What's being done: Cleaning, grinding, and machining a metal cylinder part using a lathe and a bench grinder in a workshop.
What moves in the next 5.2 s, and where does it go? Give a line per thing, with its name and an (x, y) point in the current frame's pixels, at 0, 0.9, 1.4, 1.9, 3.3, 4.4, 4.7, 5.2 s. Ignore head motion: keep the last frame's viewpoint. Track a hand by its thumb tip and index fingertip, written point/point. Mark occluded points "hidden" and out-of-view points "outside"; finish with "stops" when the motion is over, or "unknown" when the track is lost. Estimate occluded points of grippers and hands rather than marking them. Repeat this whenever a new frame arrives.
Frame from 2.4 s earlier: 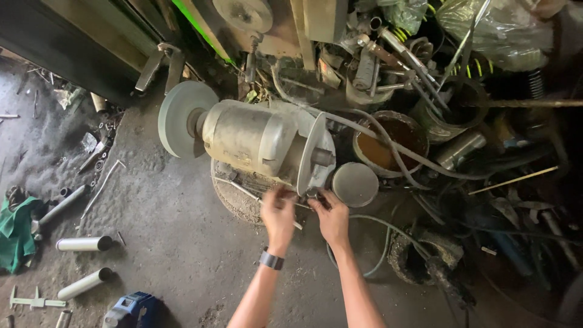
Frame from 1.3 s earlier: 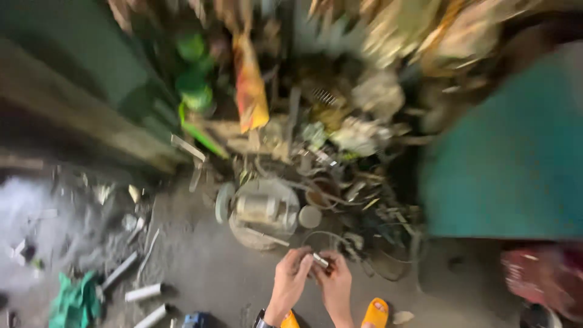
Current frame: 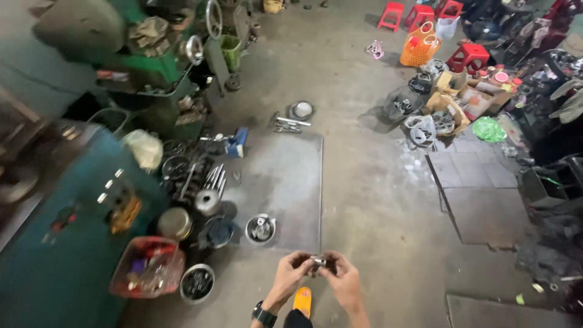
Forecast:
small shiny metal cylinder: (317, 261) (374, 45) (364, 4) outside outside outside outside outside
left hand: (313, 261)/(317, 259) (372, 46)/(371, 42) (361, 3)/(360, 3) outside outside outside outside outside
right hand: (323, 269)/(327, 254) (377, 50)/(374, 45) (365, 8)/(364, 6) outside outside outside outside outside

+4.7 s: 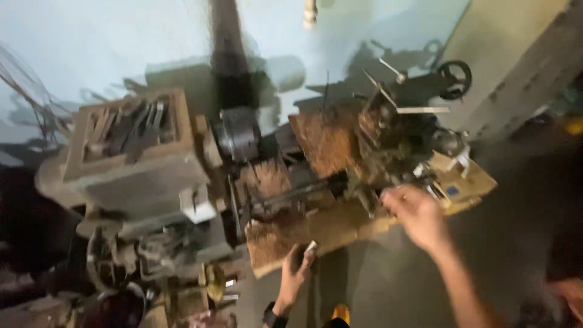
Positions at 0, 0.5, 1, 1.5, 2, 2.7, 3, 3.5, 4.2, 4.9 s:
small shiny metal cylinder: (311, 247) (294, 204) (282, 176) (292, 198) (301, 184) (293, 162) (308, 161) (314, 169) (322, 174) (155, 124)
T-handle chuck key: hidden hidden (248, 196) (248, 196) (252, 215) (241, 161) (238, 107) (225, 120) (234, 110) (237, 97)
left hand: (309, 251)/(313, 247) (294, 154)/(293, 154) (288, 168)/(287, 166) (291, 200)/(286, 191) (255, 215)/(254, 230) (221, 143)/(217, 138) (232, 104)/(232, 89) (194, 105)/(198, 96) (210, 143)/(201, 134) (245, 134)/(249, 139)
right hand: (385, 198)/(383, 194) outside outside (289, 199)/(287, 201) (299, 178)/(299, 185) (294, 157)/(290, 164) (311, 155)/(305, 161) (319, 163)/(313, 167) (324, 168)/(321, 174) (157, 124)/(155, 119)

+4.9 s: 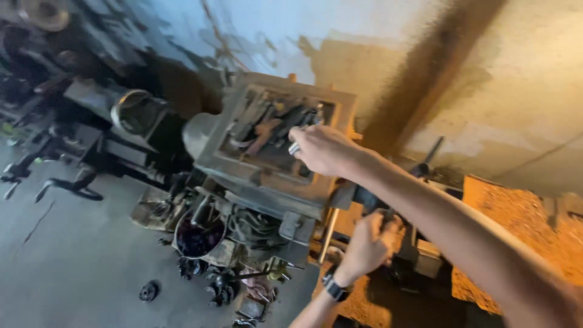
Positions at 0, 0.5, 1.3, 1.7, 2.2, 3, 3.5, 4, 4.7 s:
small shiny metal cylinder: (295, 148) (277, 156) stops
T-handle chuck key: (419, 170) (425, 161) (424, 181) (419, 181) (401, 176) (384, 161) (412, 172) (415, 166) hidden
left hand: (395, 223)/(395, 229) (394, 231)/(379, 186) (410, 199)/(427, 158) (409, 179)/(396, 161) (421, 203)/(426, 155) (451, 182)/(429, 145) (402, 176)/(402, 155) (437, 209)/(435, 163) (439, 216)/(410, 175)
right hand: (297, 154)/(299, 144) (359, 174)/(360, 160) (442, 228)/(434, 248) (490, 191)/(477, 188) (362, 241)/(361, 233) (343, 164)/(356, 161) (484, 235)/(470, 225) (385, 222)/(380, 211) (350, 148)/(358, 145)

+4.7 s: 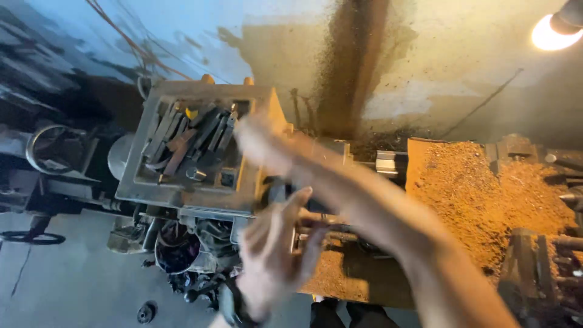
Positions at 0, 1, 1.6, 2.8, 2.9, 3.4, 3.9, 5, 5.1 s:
small shiny metal cylinder: (196, 174) (196, 174) hidden (346, 187) (348, 186) (371, 201) (383, 230) (346, 187) (347, 186)
T-handle chuck key: hidden (323, 169) (351, 148) (311, 188) (310, 186) (305, 183) (318, 168) (315, 179) (305, 178)
left hand: (330, 222)/(299, 182) (331, 185)/(321, 147) (349, 153)/(326, 155) (269, 206)/(269, 190) (261, 204)/(261, 190) (241, 202)/(243, 189) (285, 257)/(283, 238) (384, 111)/(376, 116) (403, 160)/(394, 159)
right hand: (267, 152)/(276, 146) (364, 215)/(361, 208) (207, 173)/(207, 169) (355, 187)/(349, 185) (355, 187)/(350, 186) (375, 201)/(368, 198) (390, 230)/(383, 228) (349, 189)/(345, 185) (348, 188)/(344, 185)

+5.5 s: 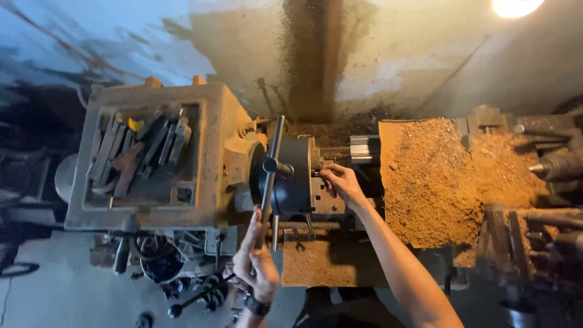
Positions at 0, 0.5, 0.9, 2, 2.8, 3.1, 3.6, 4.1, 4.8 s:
T-handle chuck key: (271, 166) (272, 170) (271, 178) (235, 251) (286, 210) (262, 219) (262, 219) (262, 219) hidden
reddish-brown sandpaper strip: (127, 167) (127, 167) (127, 167) (127, 167) (127, 167) (127, 167) (123, 182) (136, 171) (345, 237)
lathe lever with black ball knob: (196, 299) (196, 299) (196, 299) (196, 299) (196, 299) (196, 299) (196, 299) (196, 299) (223, 264)
left hand: (256, 254)/(263, 229) (311, 84)/(298, 85) (278, 207)/(256, 199) (279, 228)/(281, 206) (298, 220)/(292, 216) (308, 240)/(310, 236) (253, 288)/(257, 280) (262, 290)/(267, 284) (231, 249)/(226, 259)
right hand: (323, 172)/(320, 172) (317, 173)/(315, 171) (383, 138)/(383, 129) (377, 219)/(374, 213) (357, 264)/(355, 261) (332, 244)/(329, 240) (134, 182)/(123, 180) (135, 177)/(134, 175) (354, 251)/(358, 255)

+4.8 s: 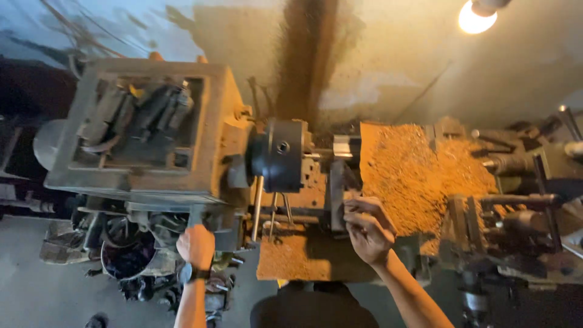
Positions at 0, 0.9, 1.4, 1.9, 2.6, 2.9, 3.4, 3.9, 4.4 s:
reddish-brown sandpaper strip: (338, 196) (330, 178) (320, 165) (321, 167) (321, 170) stops
lathe lever with black ball knob: (202, 250) (184, 274) stops
left hand: (215, 231)/(208, 241) (328, 188)/(340, 178) (324, 174)/(331, 165) (324, 175)/(329, 167) (325, 173)/(333, 167) stops
right hand: (344, 212)/(348, 213) (336, 167)/(337, 157) (323, 168)/(322, 151) stops

